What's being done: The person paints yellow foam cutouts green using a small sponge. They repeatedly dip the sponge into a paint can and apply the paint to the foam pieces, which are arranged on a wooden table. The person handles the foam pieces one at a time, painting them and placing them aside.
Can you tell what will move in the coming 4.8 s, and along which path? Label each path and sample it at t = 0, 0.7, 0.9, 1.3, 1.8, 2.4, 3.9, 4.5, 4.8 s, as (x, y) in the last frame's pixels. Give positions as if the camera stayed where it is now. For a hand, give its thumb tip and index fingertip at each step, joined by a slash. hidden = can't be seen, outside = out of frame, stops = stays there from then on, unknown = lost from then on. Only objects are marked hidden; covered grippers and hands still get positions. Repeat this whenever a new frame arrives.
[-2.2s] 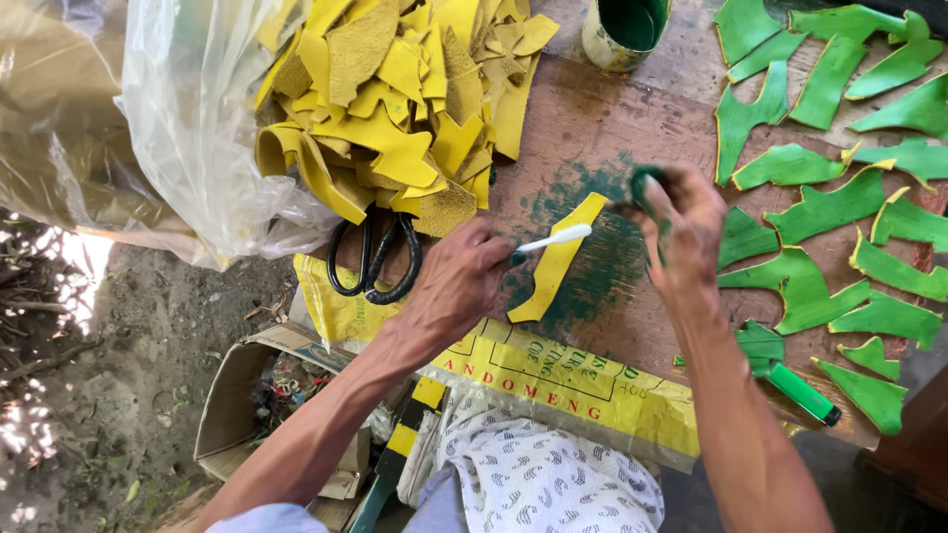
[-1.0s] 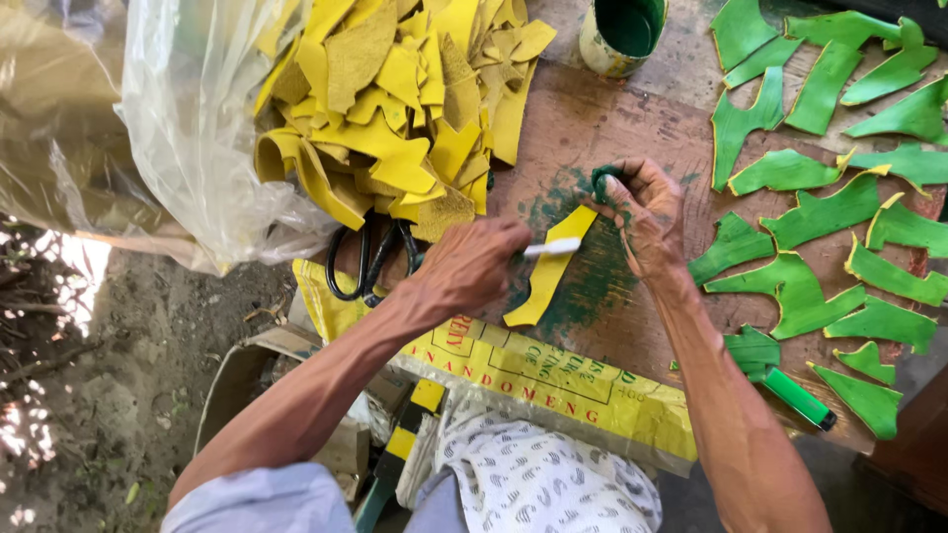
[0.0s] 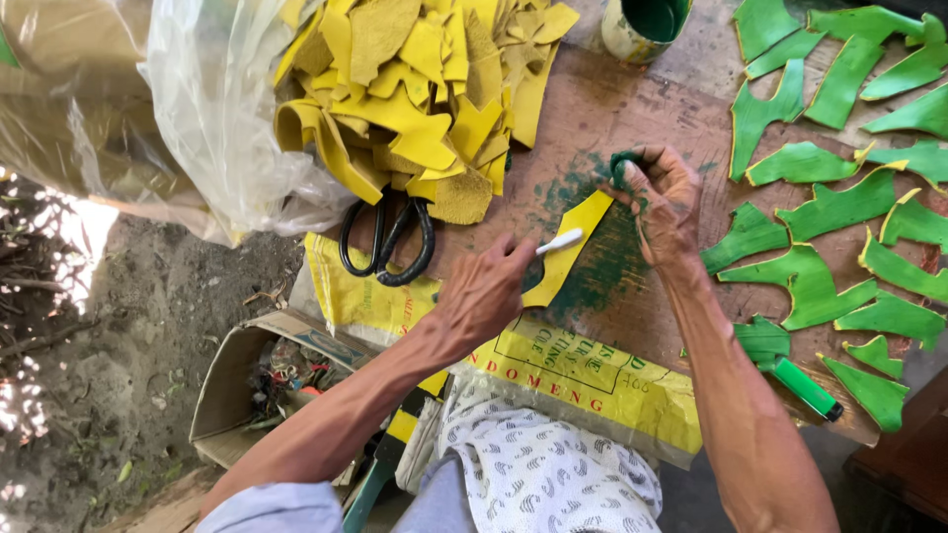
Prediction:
white and teal toothbrush: (542, 249) (514, 189) (503, 197) (573, 253) (604, 234) (612, 220) (580, 253) (543, 274) (489, 233)
small green-soaked sponge: (625, 167) (632, 168) (693, 194) (567, 310) (562, 311) (558, 309) (569, 316) (654, 226) (654, 224)
long narrow foam cutout: (567, 247) (571, 252) (589, 253) (606, 252) (601, 255) (601, 249) (606, 253) (594, 258) (590, 260)
left hand: (504, 284)/(516, 270) (490, 233)/(495, 223) (486, 228)/(487, 217) (553, 252)/(553, 248) (572, 240)/(576, 234) (572, 229)/(575, 226) (541, 257)/(545, 250) (524, 280)/(525, 274) (465, 257)/(475, 252)
right hand: (626, 165)/(629, 158) (640, 160)/(640, 152) (692, 195)/(698, 189) (563, 312)/(565, 300) (556, 313)/(563, 301) (551, 311)/(558, 300) (563, 318)/(566, 305) (657, 223)/(660, 216) (657, 224)/(661, 217)

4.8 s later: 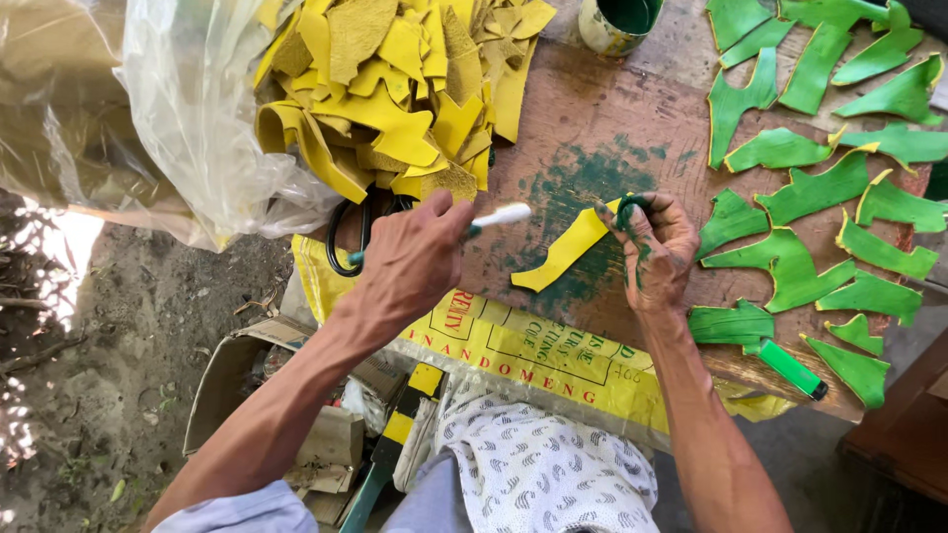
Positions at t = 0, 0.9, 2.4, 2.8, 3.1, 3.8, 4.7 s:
white and teal toothbrush: (471, 224) (443, 232) stops
small green-soaked sponge: (631, 210) (634, 211) (637, 205) (638, 203) (640, 191) (570, 282) (550, 272)
long narrow foam cutout: (570, 246) (580, 235) (576, 239) (574, 243) (581, 237) (585, 226) (590, 216)
left hand: (448, 248)/(458, 244) (571, 310)/(578, 257) (585, 327)/(563, 296) (508, 295)/(515, 275) (523, 283)/(527, 267) (520, 280)/(519, 239) (512, 283)/(515, 231)
right hand: (634, 210)/(637, 203) (638, 206)/(642, 200) (639, 200)/(643, 194) (641, 199)/(645, 194) (639, 189)/(644, 183) (561, 272)/(566, 264) (546, 268)/(547, 258)

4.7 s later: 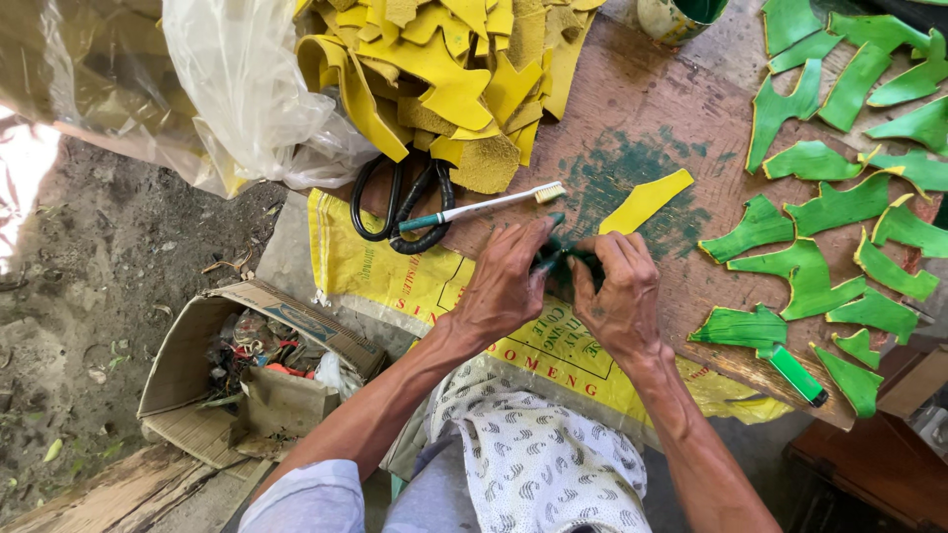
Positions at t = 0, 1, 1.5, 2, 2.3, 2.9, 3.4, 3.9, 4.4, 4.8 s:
small green-soaked sponge: (584, 264) (598, 270) (641, 250) (607, 266) (676, 181) (668, 202) (614, 232) (614, 260) (683, 180) (665, 164)
long narrow foam cutout: (633, 212) (627, 212) (599, 228) (620, 212) (614, 216) (613, 216) (609, 210) stops
left hand: (540, 271)/(554, 218) (559, 268)/(562, 221) (533, 286)/(539, 249) (566, 282)/(571, 259) stops
right hand: (579, 259)/(583, 250) (596, 256)/(603, 252) (642, 246)/(649, 241) (602, 258)/(608, 251) (663, 182)/(674, 181) (644, 188)/(656, 184) (606, 220)/(610, 217) (603, 252)/(607, 238) (662, 179)/(671, 180) (644, 171)/(652, 170)

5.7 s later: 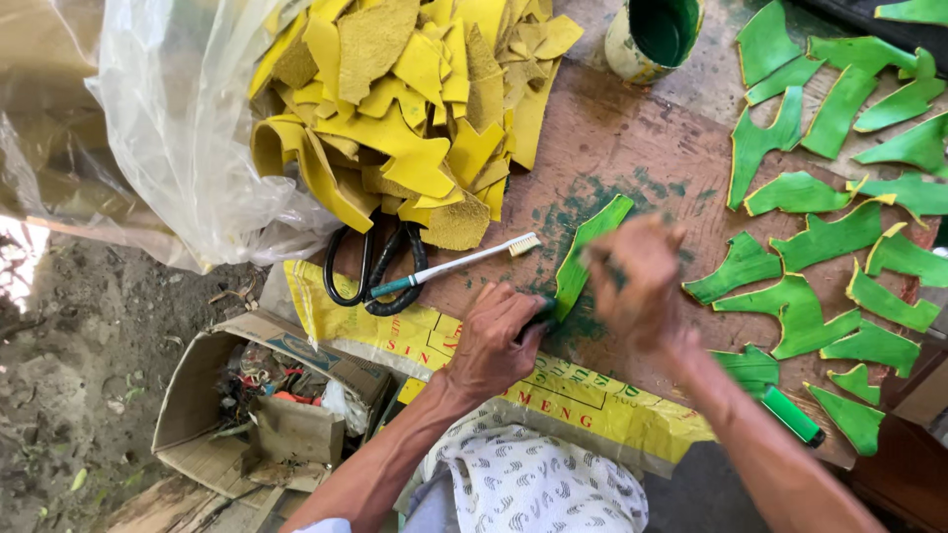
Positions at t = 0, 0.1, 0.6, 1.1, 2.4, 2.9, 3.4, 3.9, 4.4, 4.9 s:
small green-soaked sponge: (607, 266) (574, 302) (645, 198) (621, 259) (663, 276) (576, 325) (656, 265) (681, 261) (689, 290) (848, 207)
long narrow foam cutout: (587, 249) (590, 243) (583, 254) (584, 255) (581, 261) (574, 255) (577, 263) (571, 254) (554, 254) outside
left hand: (542, 327)/(545, 310) (541, 327)/(546, 310) (541, 331)/(544, 311) (540, 328)/(538, 306) (533, 347)/(535, 294) (533, 335)/(534, 295) (531, 338)/(530, 294) (541, 340)/(532, 295) (529, 325)/(527, 281) (871, 37)/outside
right hand: (593, 244)/(597, 245) (577, 278)/(582, 277) (628, 199)/(635, 214) (609, 238)/(613, 245) (657, 277)/(665, 277) (572, 309)/(578, 310) (636, 251)/(644, 255) (679, 258)/(686, 262) (682, 289)/(700, 283) (836, 209)/(858, 207)

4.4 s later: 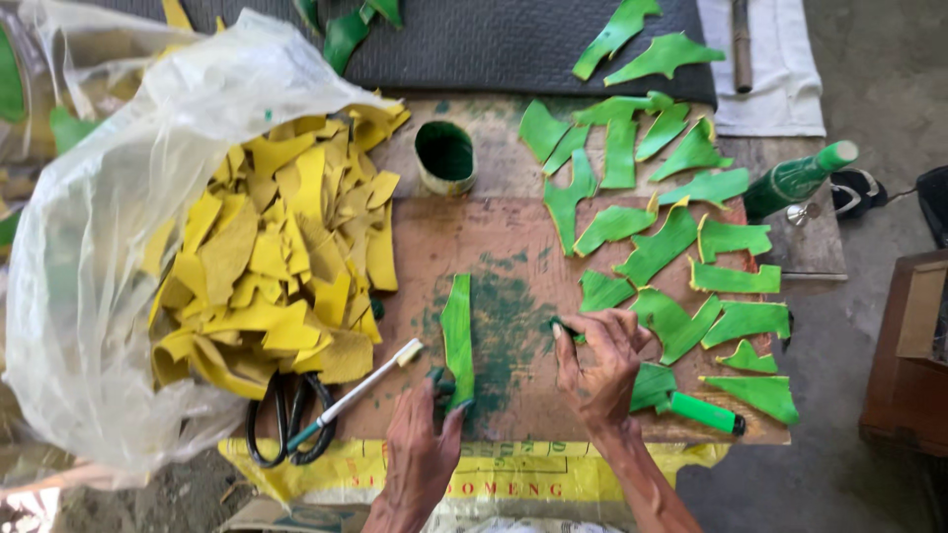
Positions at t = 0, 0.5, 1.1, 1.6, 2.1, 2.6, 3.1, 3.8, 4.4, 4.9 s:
white and teal toothbrush: (355, 394) (355, 394) (355, 394) (355, 394) (355, 394) (355, 394) (355, 394) (355, 394) (355, 394) (374, 356)
small green-soaked sponge: (563, 327) (635, 215) (621, 209) (606, 222) (552, 284) (399, 290) (375, 296) (286, 282) (377, 220) (543, 285)
long narrow foam cutout: (458, 338) (582, 29) outside (576, 0) stops
left hand: (458, 408)/(435, 373) (575, 97)/(558, 25) (559, 16)/outside outside unknown
right hand: (559, 328)/(567, 318) (629, 220)/(641, 212) (617, 213)/(629, 202) (603, 225)/(613, 213) (551, 284)/(557, 277) (406, 282)/(403, 276) (376, 290)/(376, 281) (279, 271)/(284, 265) (380, 215)/(378, 209) (544, 281)/(548, 272)

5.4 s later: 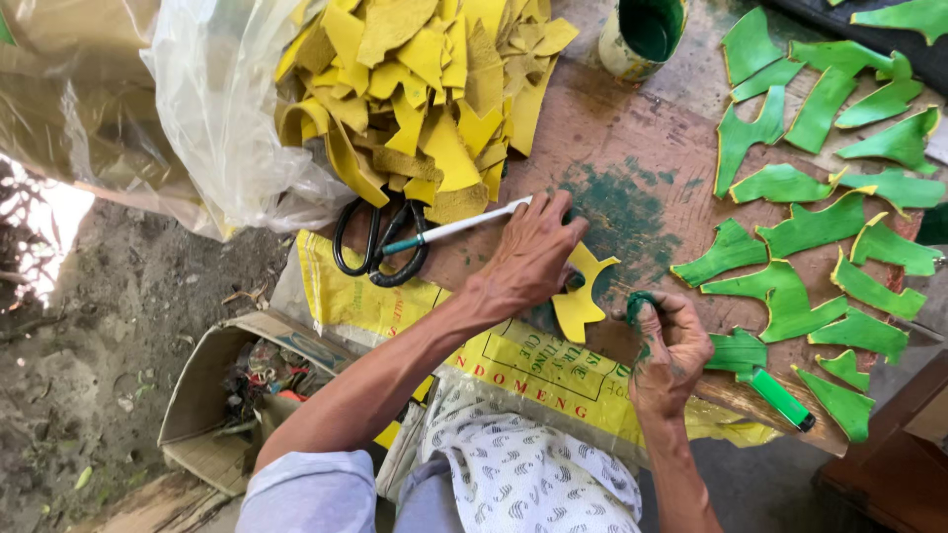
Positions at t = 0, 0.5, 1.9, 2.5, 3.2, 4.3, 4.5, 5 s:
small green-soaked sponge: (640, 306) (640, 284) (621, 218) (613, 224) (619, 229) (625, 218) (623, 214) (607, 239)
branched yellow foam cutout: (582, 290) (571, 274) (584, 230) (580, 235) (560, 250) (580, 229) (567, 235) (556, 250)
left hand: (565, 262)/(578, 226) (510, 275)/(513, 260) (579, 313)/(565, 242) (578, 318)/(562, 251) (538, 275)/(535, 262) (608, 301)/(564, 220) (567, 297)/(528, 223) (527, 326)/(529, 305)
right hand: (643, 303)/(648, 296) (642, 284)/(645, 277) (622, 213)/(624, 208) (617, 217)/(618, 213) (627, 223)/(629, 219) (632, 211)/(634, 205) (631, 212)/(634, 206) (607, 232)/(611, 226)

